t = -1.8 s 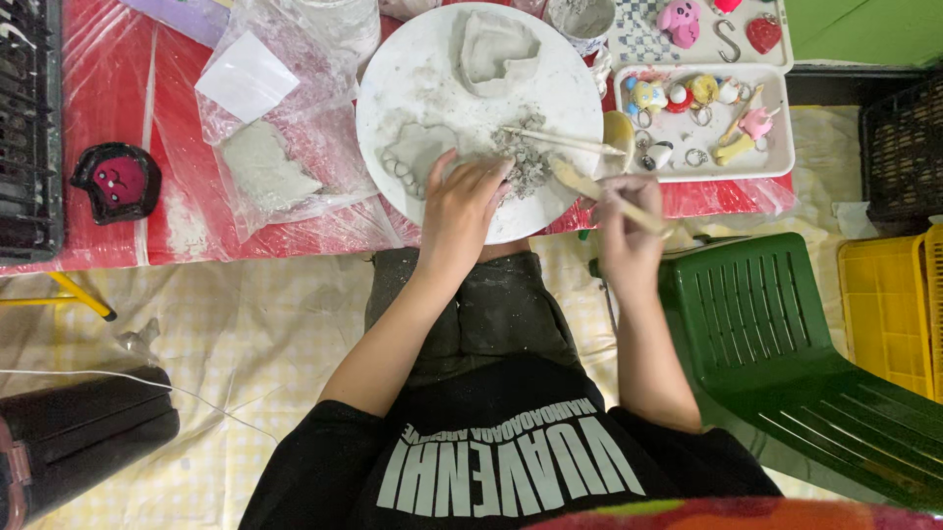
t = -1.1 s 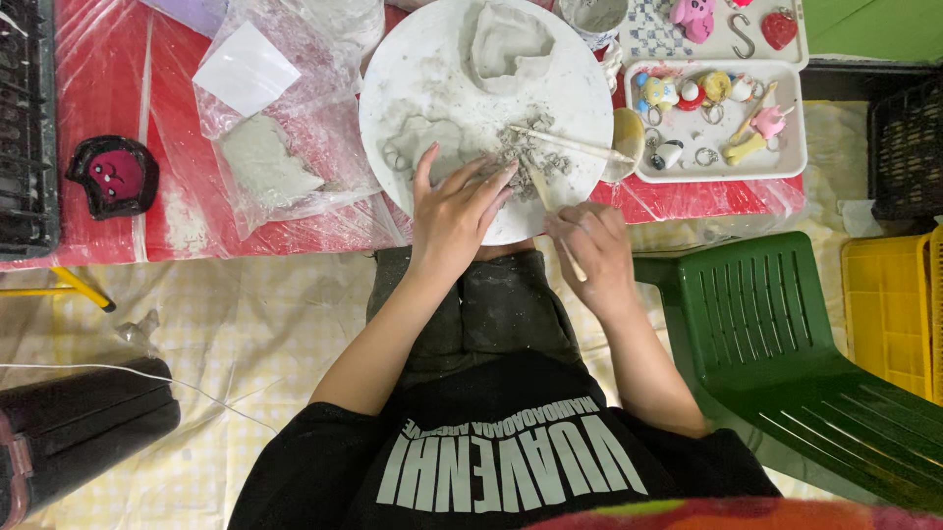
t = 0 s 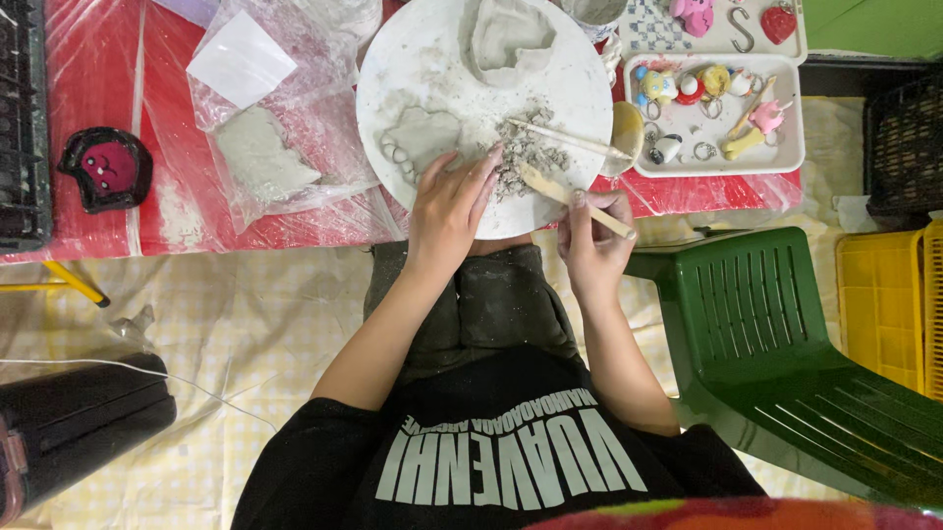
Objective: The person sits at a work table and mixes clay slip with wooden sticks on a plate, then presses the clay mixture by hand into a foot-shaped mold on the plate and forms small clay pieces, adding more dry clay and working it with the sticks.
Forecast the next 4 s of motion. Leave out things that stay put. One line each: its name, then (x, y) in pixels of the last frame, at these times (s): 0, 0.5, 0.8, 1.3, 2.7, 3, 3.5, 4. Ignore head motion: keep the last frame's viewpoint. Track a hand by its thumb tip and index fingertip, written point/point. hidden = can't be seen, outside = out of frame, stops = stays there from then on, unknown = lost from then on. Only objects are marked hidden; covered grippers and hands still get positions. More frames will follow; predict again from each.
flat wooden sculpting knife: (576, 202) (588, 202) (560, 216) (581, 203) (595, 219) (581, 213) (597, 205) (588, 216)
left hand: (492, 179)/(495, 146) (488, 182)/(490, 150) (499, 191)/(495, 162) (516, 190)/(512, 159) (500, 208)/(487, 158) (503, 200)/(498, 162) (501, 197)/(499, 172) (499, 196)/(498, 172)
right hand: (579, 199)/(585, 206) (590, 207)/(588, 209) (560, 229)/(561, 223) (587, 208)/(593, 208) (594, 217)/(597, 223) (581, 213)/(583, 219) (608, 205)/(611, 211) (587, 227)/(584, 223)

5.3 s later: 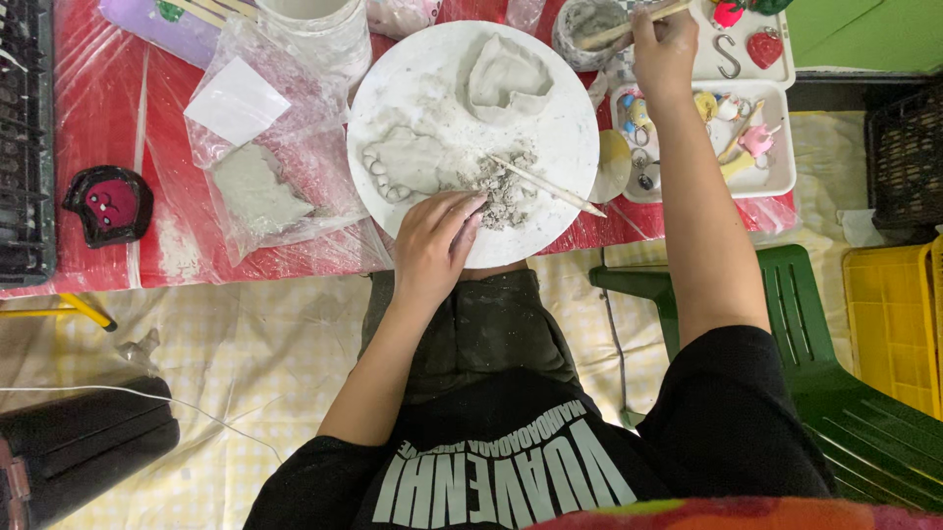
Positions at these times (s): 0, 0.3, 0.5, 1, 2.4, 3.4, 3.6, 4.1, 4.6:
flat wooden sculpting knife: (634, 24) (641, 12) (630, 19) (668, 35) (576, 227) (542, 197) (549, 187) (574, 167) (588, 171)
right hand: outside outside outside (707, 11)/(684, 14) (585, 237)/(574, 223) (534, 176)/(542, 180) (544, 172)/(548, 178) (591, 133)/(575, 153) (624, 128)/(603, 153)

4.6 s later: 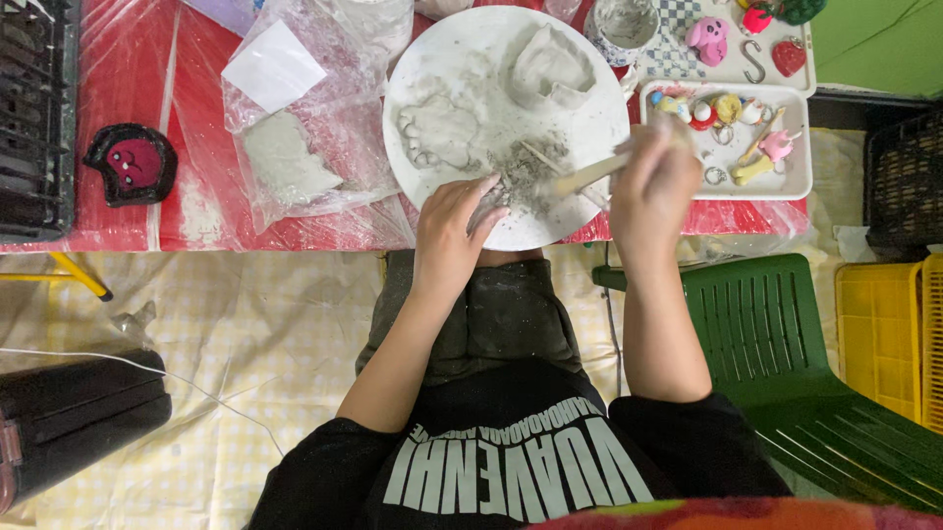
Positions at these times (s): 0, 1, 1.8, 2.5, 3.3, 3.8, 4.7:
flat wooden sculpting knife: (610, 165) (571, 160) (549, 149) (562, 235) (571, 225) (590, 226) (574, 232)
left hand: (505, 210)/(494, 175) (503, 201)/(497, 171) (502, 200)/(488, 166) (492, 195)/(492, 173) (492, 216)/(495, 196) (493, 217)/(499, 195) (500, 212)/(500, 192)
right hand: (650, 124)/(625, 148) (582, 127)/(576, 144) (561, 117)/(560, 128) (584, 261)/(558, 242) (584, 241)/(585, 221) (609, 240)/(605, 221) (586, 252)/(583, 236)

